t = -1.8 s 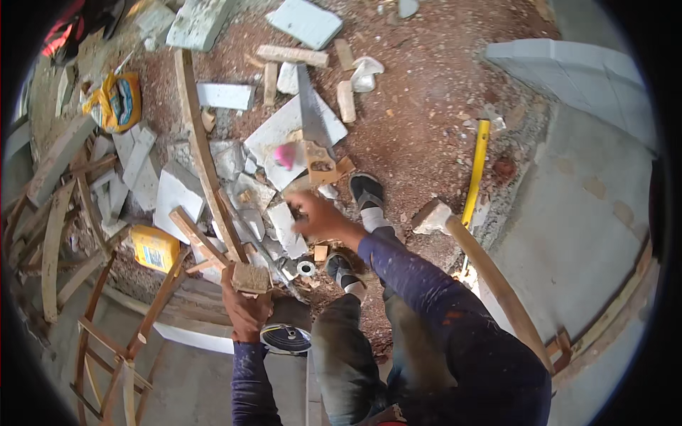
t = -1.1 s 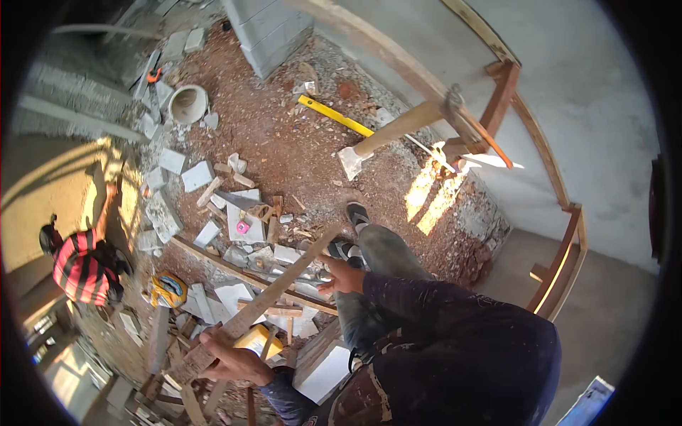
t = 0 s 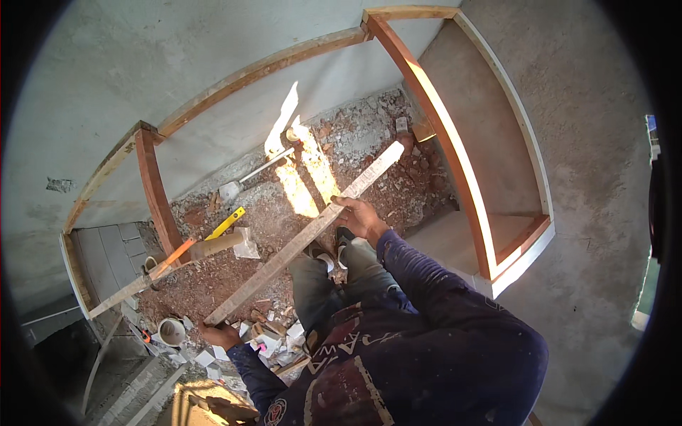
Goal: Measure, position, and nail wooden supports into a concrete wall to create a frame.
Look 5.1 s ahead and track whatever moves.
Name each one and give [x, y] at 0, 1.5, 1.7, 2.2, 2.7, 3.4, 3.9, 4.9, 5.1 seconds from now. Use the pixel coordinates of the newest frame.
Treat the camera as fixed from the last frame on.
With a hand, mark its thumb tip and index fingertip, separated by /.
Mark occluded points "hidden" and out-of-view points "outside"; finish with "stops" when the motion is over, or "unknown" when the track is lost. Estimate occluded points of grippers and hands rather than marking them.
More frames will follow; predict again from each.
long pale wooden plank: [305, 235] [316, 163] [321, 158] [320, 154] [318, 158] [272, 202] [267, 203] [320, 157] [324, 158]
left hand: [197, 319]/[200, 312] [192, 265]/[184, 252] [191, 262]/[183, 251] [188, 259]/[178, 256] [189, 260]/[176, 255] [196, 253]/[189, 251] [197, 251]/[179, 254] [173, 255]/[168, 250] [168, 251]/[165, 246]
right hand: [340, 199]/[335, 197] [355, 161]/[352, 147] [357, 161]/[353, 146] [360, 162]/[358, 145] [361, 160]/[359, 144] [379, 146]/[371, 137] [382, 143]/[372, 133] [380, 153]/[369, 141] [419, 144]/[411, 133]

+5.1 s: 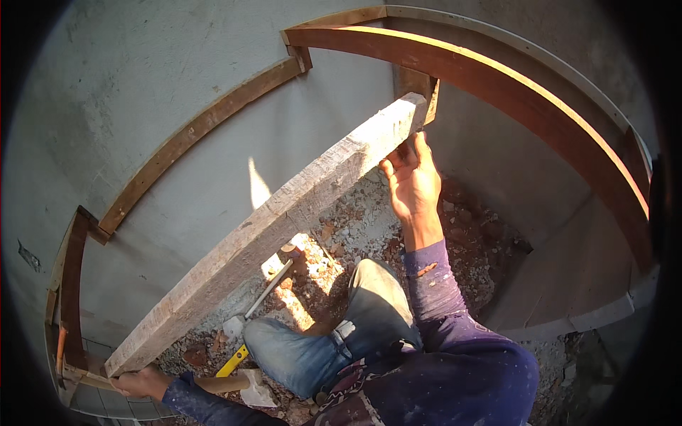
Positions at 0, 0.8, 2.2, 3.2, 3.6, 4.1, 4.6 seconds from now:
long pale wooden plank: [272, 222] [281, 206] [273, 203] [300, 297] [295, 286] [364, 259] [364, 259]
short brown wooden block: [419, 89] [419, 89] [419, 89] [407, 86] [407, 83] [416, 86] [408, 81]
left hand: [112, 370]/[116, 366] [105, 366]/[108, 364] [107, 367]/[115, 372] [157, 347]/[170, 342] [201, 308]/[206, 310] [403, 108]/[376, 84] [424, 82]/[413, 75]
right hand: [421, 135]/[401, 129] [421, 117]/[408, 111] [416, 104]/[409, 96] [393, 82]/[400, 69] [378, 96]/[403, 79] [387, 91]/[419, 76] [395, 91]/[414, 71]

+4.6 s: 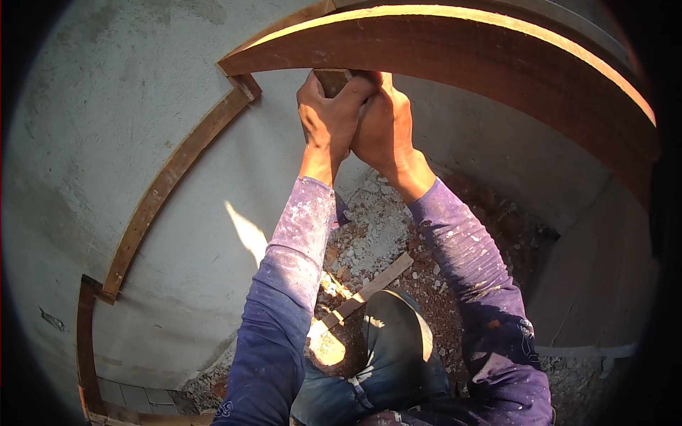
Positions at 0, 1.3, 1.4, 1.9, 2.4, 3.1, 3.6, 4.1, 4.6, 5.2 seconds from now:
long pale wooden plank: [357, 299] [357, 299] [357, 299] [357, 299] [357, 299] [357, 299] [357, 299] [357, 299] [357, 299] [324, 317]
short brown wooden block: [335, 83] [337, 84] [338, 81] [341, 86] [341, 78] [347, 78] [345, 74] [346, 86] [360, 93] [360, 93]
left hand: [372, 75]/[359, 68] [378, 75]/[359, 66] [371, 77]/[356, 65] [265, 54]/[353, 58] [380, 66]/[379, 67] [394, 76]/[386, 68] [388, 70]/[381, 66] [293, 156]/[285, 133] [263, 372]/[266, 371] [270, 380]/[273, 379]
right hand: [341, 97]/[359, 63] [344, 97]/[366, 62] [341, 99]/[365, 63] [332, 93]/[367, 66] [349, 95]/[361, 80] [350, 95]/[369, 64] [340, 93]/[363, 64] [332, 100]/[363, 55] [401, 287]/[401, 266] [380, 276]/[390, 264]

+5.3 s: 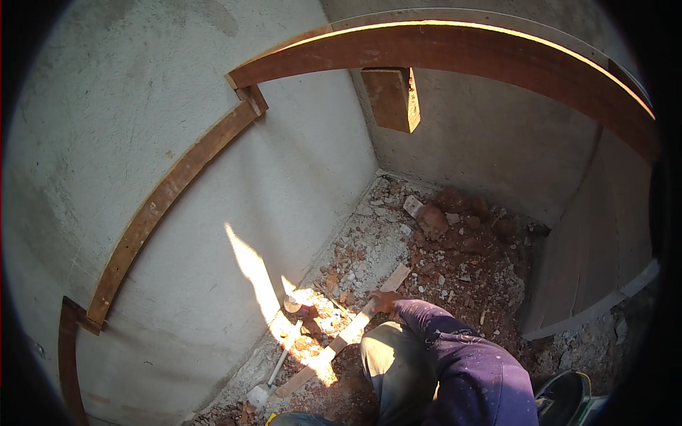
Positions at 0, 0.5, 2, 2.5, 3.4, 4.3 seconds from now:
long pale wooden plank: [346, 335] [340, 311] outside outside [277, 292] [267, 293]
left hand: [278, 416]/[281, 415] outside/[270, 425] outside outside outside outside
right hand: [372, 311]/[374, 295] [385, 270]/[391, 261] [396, 179]/[377, 174] [397, 162]/[374, 157] [355, 203]/[346, 180] [356, 185]/[354, 178]

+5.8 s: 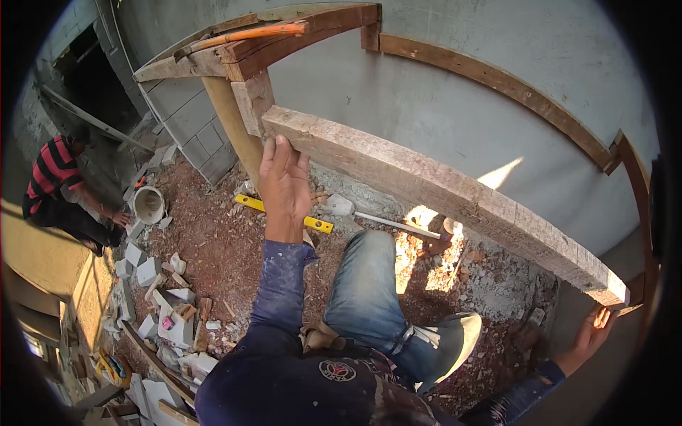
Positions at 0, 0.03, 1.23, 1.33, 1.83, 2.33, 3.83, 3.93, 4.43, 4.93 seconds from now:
long pale wooden plank: [448, 194] [447, 191] [458, 207] [460, 217] [434, 251] [382, 261] [400, 256] [399, 254] [426, 241] [420, 252]
left hand: [282, 138]/[280, 126] [280, 135]/[280, 122] [281, 132]/[280, 124] [286, 133]/[289, 125] [337, 171]/[350, 164] [335, 182]/[347, 178] [335, 180]/[343, 178] [334, 183]/[341, 180] [349, 184]/[348, 181] [357, 213]/[354, 209]
right hand: [613, 311]/[612, 299] [613, 312]/[612, 300] [612, 326]/[609, 314] [608, 334]/[610, 315] [522, 356]/[527, 318] [411, 327]/[446, 295] [397, 357]/[478, 304] [395, 360]/[474, 311] [477, 343]/[512, 316] [495, 334]/[532, 299]

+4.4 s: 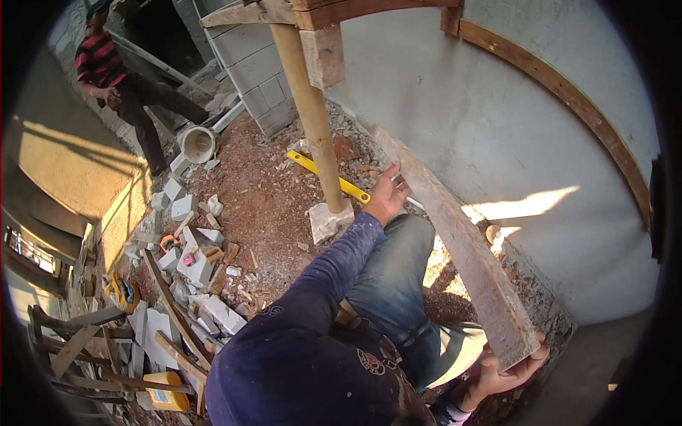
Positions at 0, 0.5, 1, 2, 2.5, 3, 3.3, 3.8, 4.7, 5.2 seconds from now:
left hand: [397, 163]/[396, 161] [398, 195]/[396, 190] [399, 205]/[396, 202] [412, 222]/[402, 212] [415, 222]/[404, 216] [413, 223]/[402, 217] [411, 222]/[400, 215] [411, 220]/[401, 214] [405, 223]/[392, 214] [385, 219]/[382, 213]
right hand: [481, 361]/[523, 344] [501, 357]/[547, 332] [547, 318]/[558, 293] [583, 279]/[581, 258] [587, 287]/[584, 272] [589, 297]/[583, 283] [581, 293]/[587, 280] [585, 287]/[587, 275] [586, 278]/[577, 272] [590, 279]/[579, 280]

